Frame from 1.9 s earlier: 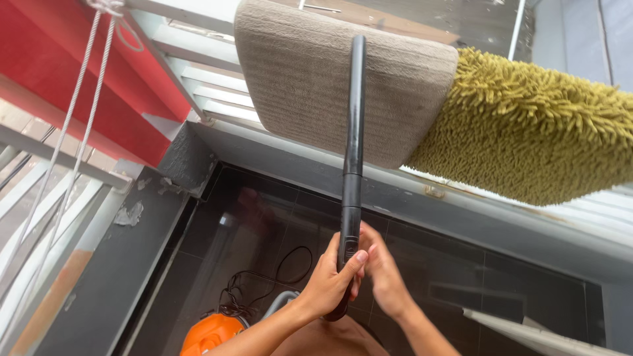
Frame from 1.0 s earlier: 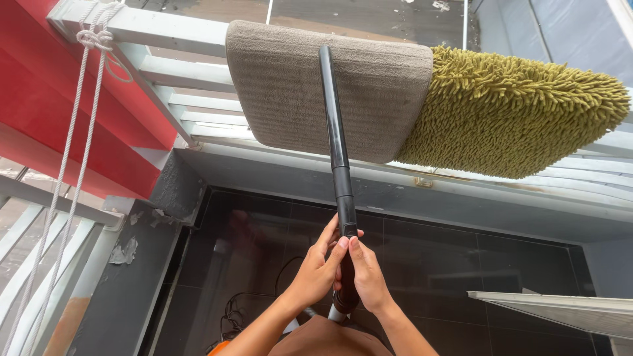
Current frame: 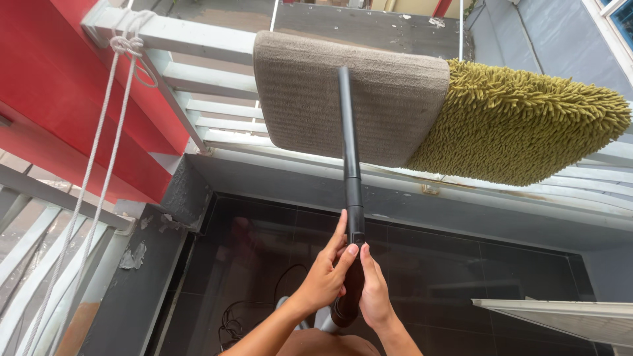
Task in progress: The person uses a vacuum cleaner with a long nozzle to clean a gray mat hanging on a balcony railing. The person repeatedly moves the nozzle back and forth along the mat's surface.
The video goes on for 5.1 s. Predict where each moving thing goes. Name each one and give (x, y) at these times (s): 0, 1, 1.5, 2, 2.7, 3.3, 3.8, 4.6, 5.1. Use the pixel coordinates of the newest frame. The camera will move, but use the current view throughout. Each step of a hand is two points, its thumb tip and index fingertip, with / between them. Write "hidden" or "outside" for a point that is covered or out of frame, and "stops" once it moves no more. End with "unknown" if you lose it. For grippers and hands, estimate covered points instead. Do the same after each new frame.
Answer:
black vacuum wand with long nozzle and gray hose: (353, 192) (398, 190) (369, 185) (328, 173) (341, 163) (346, 175) (350, 182) (417, 172) (417, 164)
gray ribbed mat: (348, 100) (348, 100) (348, 100) (348, 100) (349, 98) (322, 92) stops
left hand: (354, 247)/(342, 210) (405, 223)/(401, 195) (372, 213)/(377, 196) (326, 206)/(339, 204) (270, 70)/(265, 78) (307, 176)/(315, 167) (356, 238)/(362, 210) (436, 214)/(433, 207) (432, 188)/(426, 184)
right hand: (368, 245)/(338, 256) (403, 242)/(373, 257) (378, 240)/(351, 255) (337, 215)/(323, 217) (350, 202)/(331, 211) (350, 215)/(332, 224) (371, 219)/(339, 230) (433, 259)/(407, 263) (426, 237)/(408, 257)

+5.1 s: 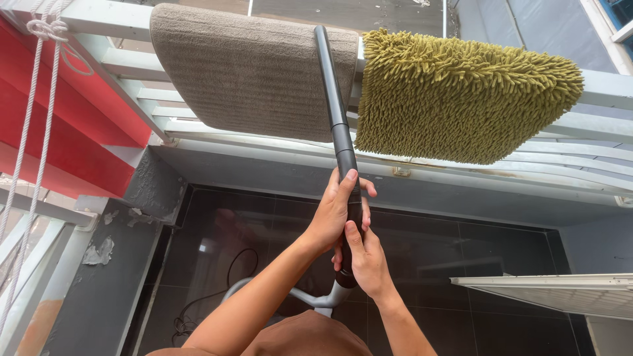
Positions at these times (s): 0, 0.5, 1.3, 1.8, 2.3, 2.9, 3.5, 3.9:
black vacuum wand with long nozzle and gray hose: (344, 146) (328, 148) (296, 139) (284, 141) (250, 148) (291, 156) (305, 159) (259, 156)
left hand: (353, 171)/(356, 167) (337, 173)/(314, 148) (303, 164)/(285, 140) (291, 169)/(271, 131) (249, 165)/(243, 140) (296, 175)/(287, 147) (312, 172)/(291, 136) (269, 161)/(241, 136)
right hand: (354, 222)/(340, 242) (342, 218)/(325, 246) (311, 209)/(298, 241) (295, 200)/(276, 226) (259, 205)/(249, 233) (300, 212)/(282, 242) (318, 212)/(299, 240) (288, 216)/(272, 238)

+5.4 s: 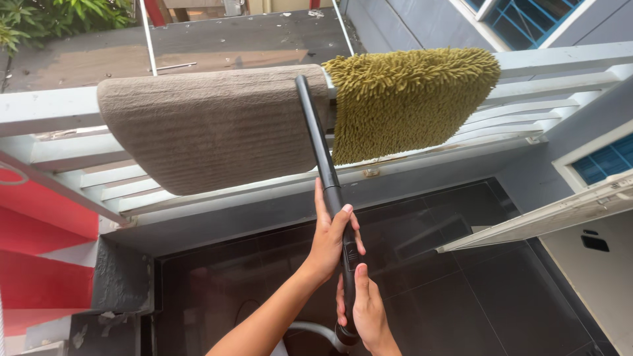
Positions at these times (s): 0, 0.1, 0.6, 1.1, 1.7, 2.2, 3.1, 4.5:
black vacuum wand with long nozzle and gray hose: (335, 202) (333, 201) (307, 194) (298, 203) (342, 205) (300, 199) (222, 220) (310, 219)
left hand: (348, 207)/(314, 179) (345, 206)/(314, 178) (315, 195)/(285, 178) (308, 202)/(278, 185) (356, 207)/(325, 184) (310, 200)/(281, 180) (234, 222)/(192, 199) (317, 223)/(302, 186)
right hand: (367, 263)/(340, 289) (364, 264)/(338, 292) (345, 247)/(322, 279) (334, 266)/(315, 288) (364, 263)/(350, 286) (332, 258)/(322, 286) (269, 273)/(257, 306) (315, 282)/(306, 309)

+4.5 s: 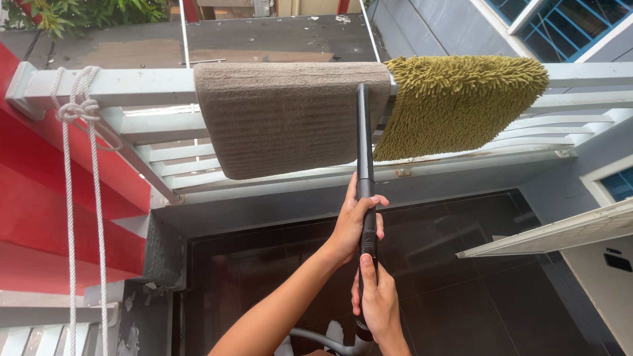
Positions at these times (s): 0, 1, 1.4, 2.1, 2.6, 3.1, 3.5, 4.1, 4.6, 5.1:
black vacuum wand with long nozzle and gray hose: (366, 198) (327, 172) (334, 176) (361, 175) (377, 161) (347, 167) (389, 165) (379, 182) (310, 178) (297, 180)
left hand: (375, 201)/(356, 168) (323, 147)/(286, 134) (331, 153)/(289, 136) (350, 146)/(303, 136) (353, 125)/(311, 132) (322, 135)/(295, 137) (372, 144)/(330, 149) (386, 169)/(345, 166) (322, 166)/(278, 165) (308, 168)/(255, 171)
right hand: (369, 256)/(357, 281) (342, 205)/(337, 223) (350, 196)/(343, 217) (403, 211)/(378, 217) (443, 199)/(397, 194) (417, 202)/(380, 199) (440, 189)/(411, 192) (419, 203)/(386, 189) (352, 199)/(324, 195) (337, 204)/(310, 195)

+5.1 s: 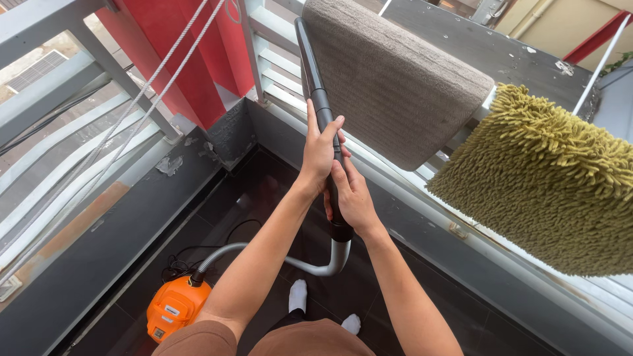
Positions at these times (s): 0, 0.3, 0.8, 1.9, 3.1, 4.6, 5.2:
black vacuum wand with long nozzle and gray hose: (327, 125) (348, 147) (443, 224) (319, 159) (453, 248) (348, 175) (337, 147)
left hand: (341, 120)/(308, 100) (362, 137)/(326, 116) (465, 226)/(417, 181) (335, 152)/(305, 125) (476, 238)/(454, 207) (364, 172)/(329, 149) (357, 149)/(319, 119)
right hand: (337, 163)/(329, 147) (353, 180)/(339, 171) (451, 272)/(427, 266) (325, 196)/(316, 181) (455, 279)/(430, 271) (359, 223)/(345, 226) (335, 193)/(327, 198)

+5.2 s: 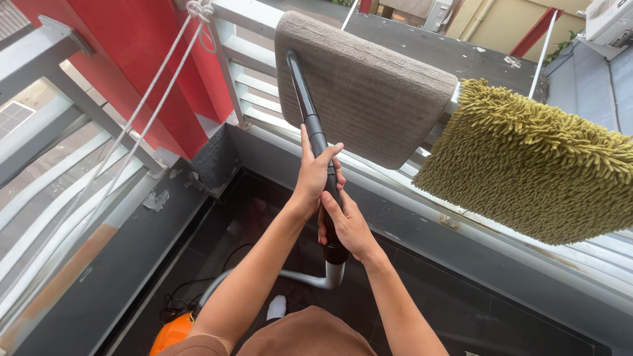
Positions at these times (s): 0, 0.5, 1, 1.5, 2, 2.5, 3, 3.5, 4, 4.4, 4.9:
black vacuum wand with long nozzle and gray hose: (320, 148) (316, 151) (343, 159) (419, 179) (394, 160) (349, 144) (356, 139) (328, 150) (316, 116) (303, 115) (337, 118)
left hand: (340, 147)/(299, 125) (335, 161)/(300, 130) (363, 178)/(331, 140) (425, 179)/(409, 157) (402, 148)/(377, 128) (353, 129)/(343, 109) (355, 118)/(350, 109) (334, 127)/(332, 126) (323, 103)/(322, 101) (310, 107)/(294, 90) (346, 108)/(325, 96)
right hand: (326, 193)/(318, 200) (316, 205)/(310, 211) (337, 219)/(330, 225) (405, 233)/(383, 245) (400, 214)/(375, 230) (362, 216)/(330, 234) (370, 200)/(345, 224) (353, 195)/(334, 223) (324, 172)/(307, 198) (307, 175)/(288, 199) (340, 174)/(315, 197)

